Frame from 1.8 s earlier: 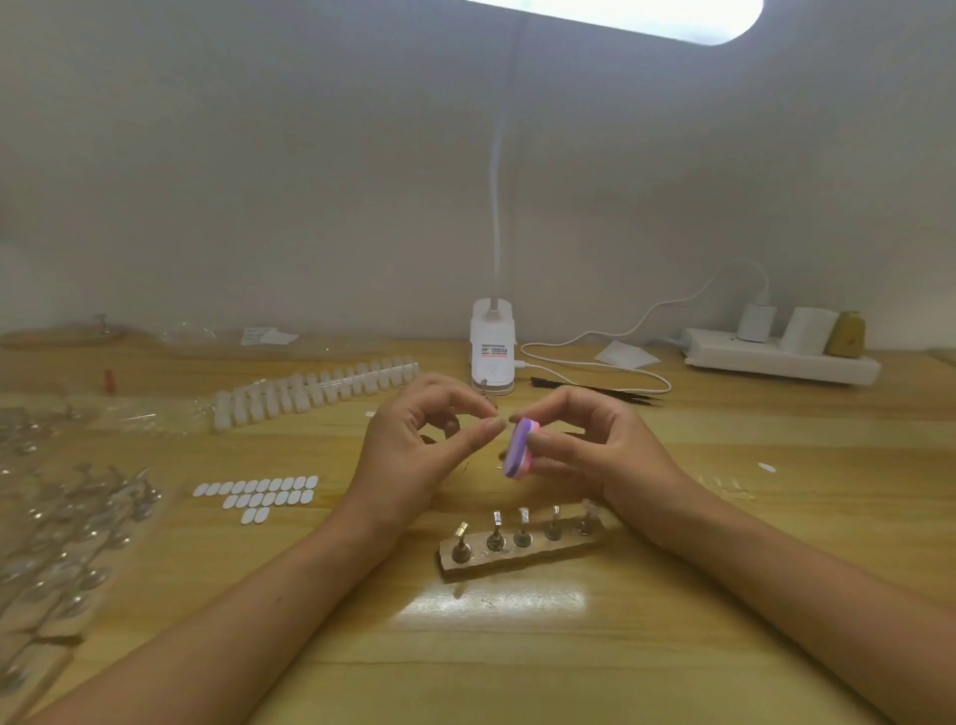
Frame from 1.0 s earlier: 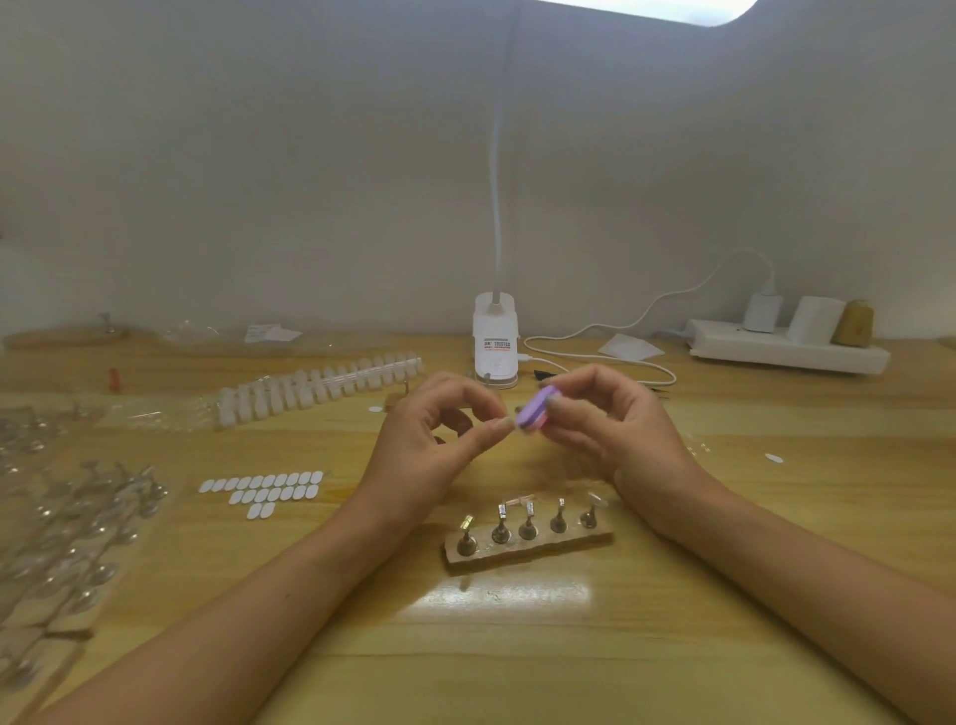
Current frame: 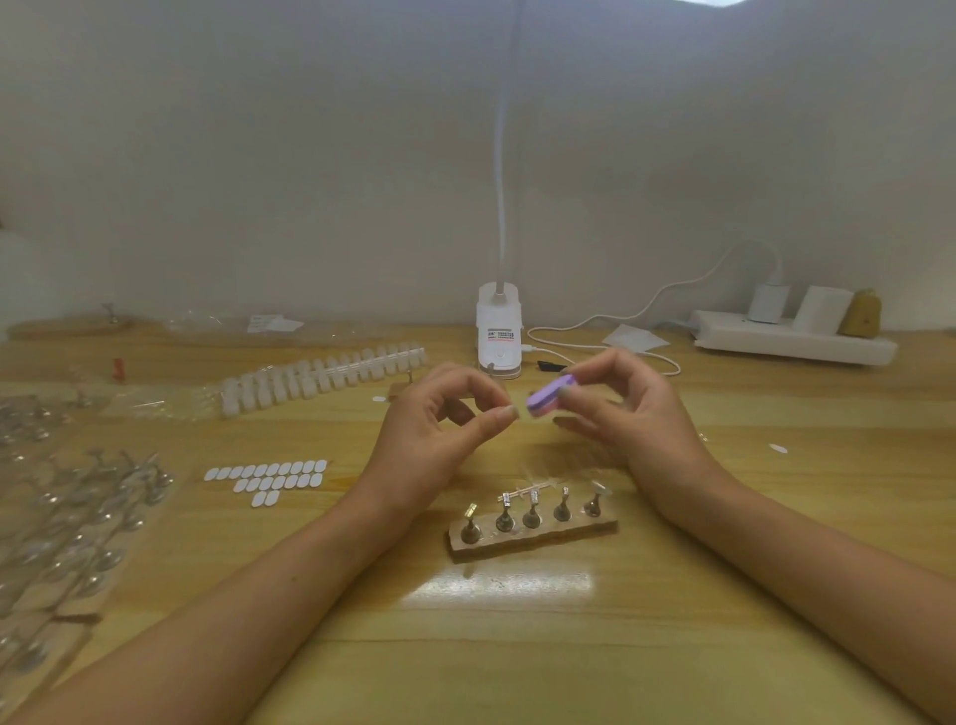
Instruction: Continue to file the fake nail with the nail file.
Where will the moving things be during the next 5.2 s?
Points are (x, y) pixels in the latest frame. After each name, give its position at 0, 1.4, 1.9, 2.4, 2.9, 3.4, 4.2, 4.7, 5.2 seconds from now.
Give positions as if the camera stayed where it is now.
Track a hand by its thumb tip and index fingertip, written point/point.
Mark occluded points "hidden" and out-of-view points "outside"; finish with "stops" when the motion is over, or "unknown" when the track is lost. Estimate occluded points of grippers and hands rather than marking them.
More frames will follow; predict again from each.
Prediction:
purple and pink nail buffer: (550, 395) (523, 420) (523, 425) (522, 434) (528, 422) (519, 437) (532, 402) (519, 419) (509, 435)
right hand: (553, 390)/(562, 384) (528, 404)/(532, 397) (527, 404)/(531, 400) (527, 412)/(529, 409) (532, 399)/(533, 396) (525, 414)/(525, 408) (540, 387)/(541, 384) (529, 404)/(533, 397) (517, 420)/(520, 408)

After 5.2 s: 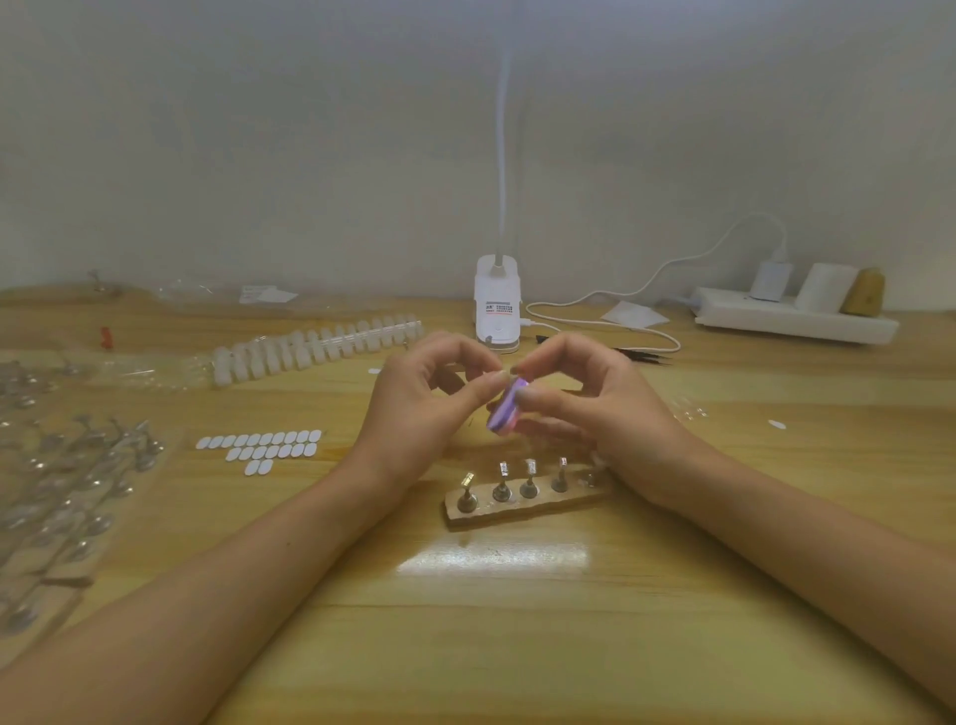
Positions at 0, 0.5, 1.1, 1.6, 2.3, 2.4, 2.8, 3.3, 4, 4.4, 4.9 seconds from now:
purple and pink nail buffer: (508, 407) (518, 396) (510, 399) (522, 393) (534, 395) (526, 389) (550, 365) (550, 377) (564, 391) stops
clear fake nail: (508, 375) (507, 378) (506, 376) (511, 381) (514, 383) (514, 385) (522, 389) (525, 392) (533, 387) (567, 452) (562, 464)
left hand: (506, 376)/(503, 379) (508, 379)/(503, 380) (506, 377)/(501, 380) (510, 382)/(506, 385) (513, 386)/(509, 390) (512, 388)/(508, 391) (517, 392)/(513, 394) (530, 393)/(518, 401) (538, 373)/(548, 387) (576, 497)/(587, 403) (592, 461)/(585, 376)
right hand: (516, 390)/(520, 379) (532, 377)/(539, 361) (526, 389)/(542, 368) (536, 378)/(555, 360) (541, 376)/(550, 355) (539, 371)/(550, 349) (558, 347)/(566, 327) (553, 385)/(550, 352) (535, 398)/(534, 376) (566, 468)/(572, 452) (559, 479)/(566, 464)

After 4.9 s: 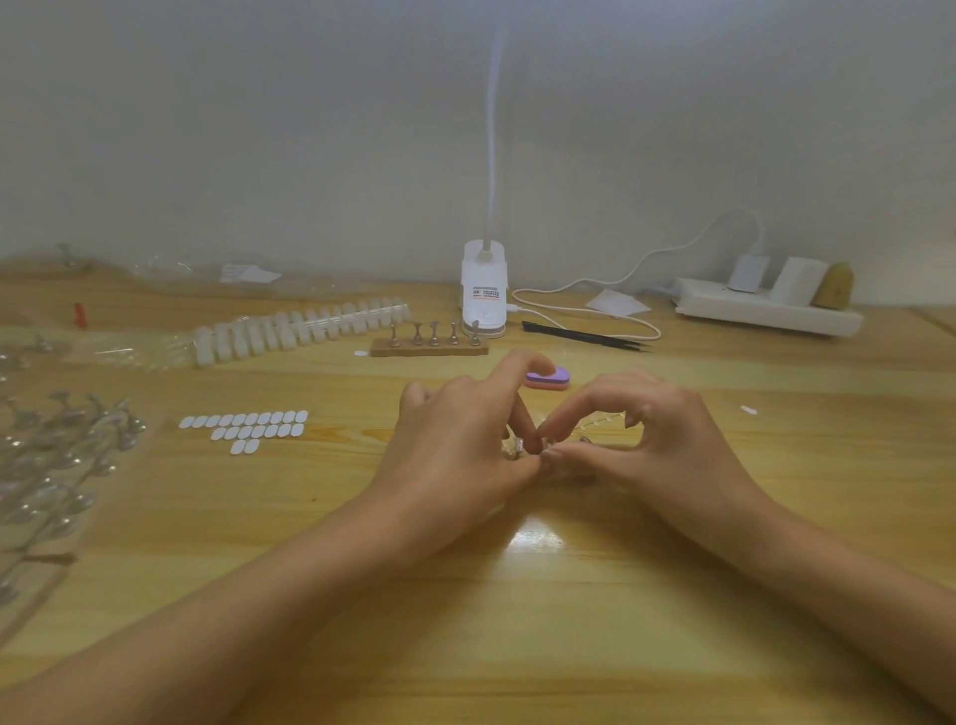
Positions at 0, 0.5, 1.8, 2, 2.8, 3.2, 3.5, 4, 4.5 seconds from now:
clear fake nail: hidden hidden hidden hidden hidden hidden (502, 414) (486, 372) (493, 359)
clear strip of fake nails: (596, 425) hidden hidden hidden (563, 423) (551, 419) (547, 417) (532, 420) (532, 420)
left hand: (575, 442)/(570, 361) (569, 442)/(565, 352) (564, 454)/(559, 361) (569, 448)/(561, 357) (510, 429)/(519, 410) (505, 440)/(509, 406) (503, 423)/(499, 408) (488, 371)/(480, 372) (494, 357)/(492, 362)
right hand: (542, 459)/(550, 444) (546, 452)/(546, 444) (551, 438)/(546, 439) (545, 410)/(542, 420) (584, 433)/(578, 403) (580, 432)/(584, 403) (579, 430)/(585, 407) (581, 419)/(584, 398) (529, 374)/(539, 363)

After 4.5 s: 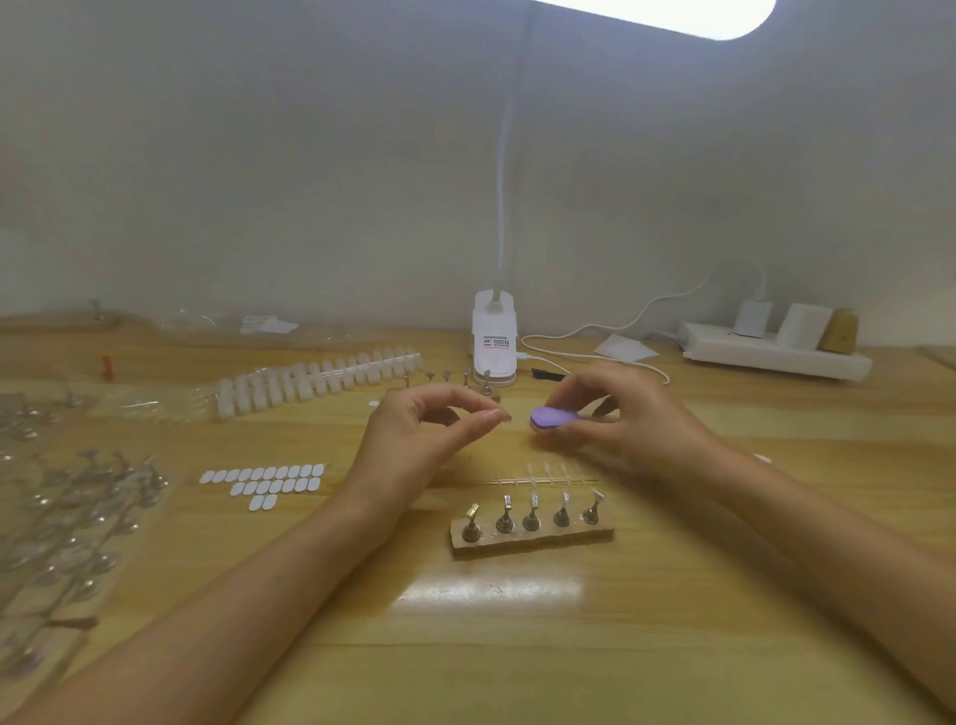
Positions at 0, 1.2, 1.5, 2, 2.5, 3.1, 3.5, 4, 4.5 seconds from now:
purple and pink nail buffer: (553, 419) (546, 401) (532, 423) (523, 434) (544, 402) (552, 391) (539, 400) stops
right hand: (541, 425)/(551, 414) (552, 400)/(547, 392) (544, 409)/(545, 398) (536, 423)/(539, 410) (552, 396)/(554, 390) (557, 386)/(556, 381) (549, 389)/(551, 380) (543, 398)/(544, 390) (547, 390)/(548, 388)

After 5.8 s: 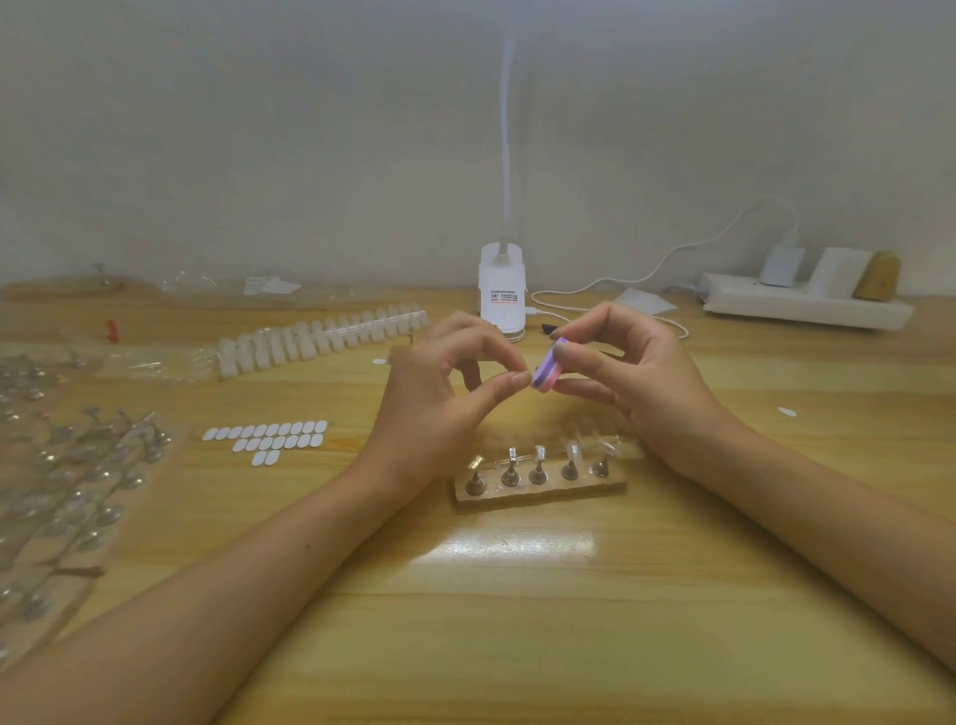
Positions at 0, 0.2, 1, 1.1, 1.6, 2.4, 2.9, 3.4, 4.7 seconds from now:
purple and pink nail buffer: (550, 365) (536, 386) (533, 384) (559, 351) (549, 362) (540, 388) (555, 351) (561, 344) (555, 351)
right hand: (559, 348)/(561, 347) (541, 366)/(544, 363) (539, 362)/(545, 356) (562, 338)/(568, 334) (553, 348)/(561, 344) (542, 362)/(545, 359) (563, 342)/(565, 316) (569, 335)/(573, 307) (569, 336)/(573, 297)

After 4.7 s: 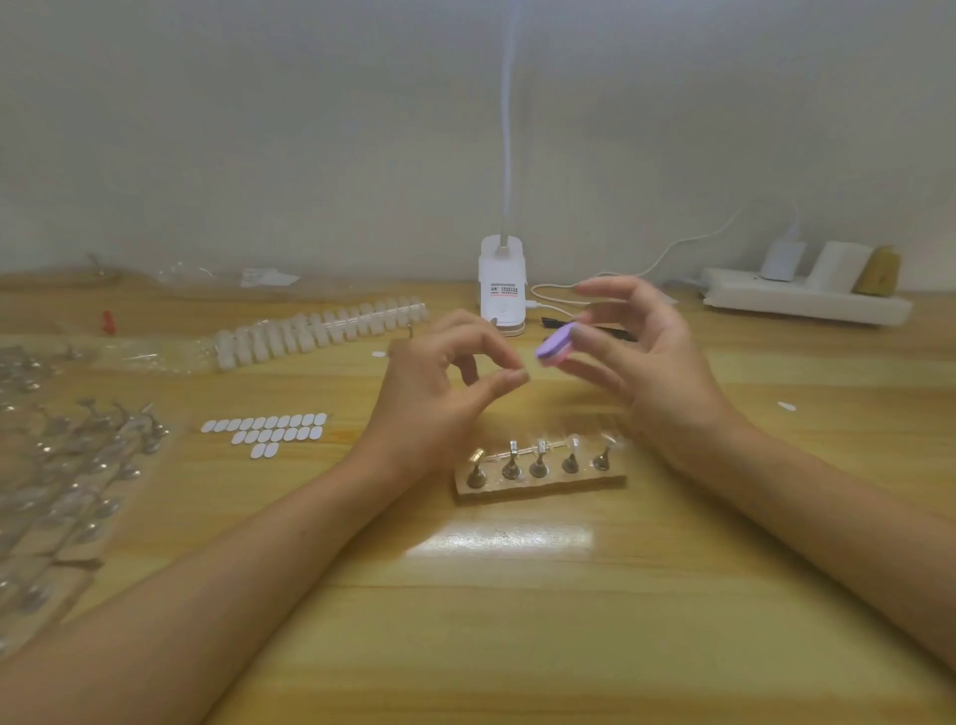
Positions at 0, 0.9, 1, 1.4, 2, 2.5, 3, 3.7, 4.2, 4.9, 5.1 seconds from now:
purple and pink nail buffer: (557, 344) (561, 380) (565, 392) (557, 400) stops
clear fake nail: (527, 372) (532, 370) (531, 371) (530, 372) (532, 377) (545, 403) (539, 445) stops
left hand: (525, 373)/(520, 373) (531, 364)/(531, 372) (530, 365)/(529, 375) (534, 370)/(530, 382) (535, 377)/(540, 391) (548, 482)/(541, 411) (554, 454)/(557, 393) (556, 458)/(562, 375) stops
right hand: (571, 329)/(574, 290) (564, 373)/(559, 348) (563, 397)/(556, 366) (542, 384)/(526, 341) (532, 391)/(531, 371) (548, 405)/(555, 388) (533, 463)/(535, 434) (543, 460)/(537, 413) (536, 458)/(539, 439) stops

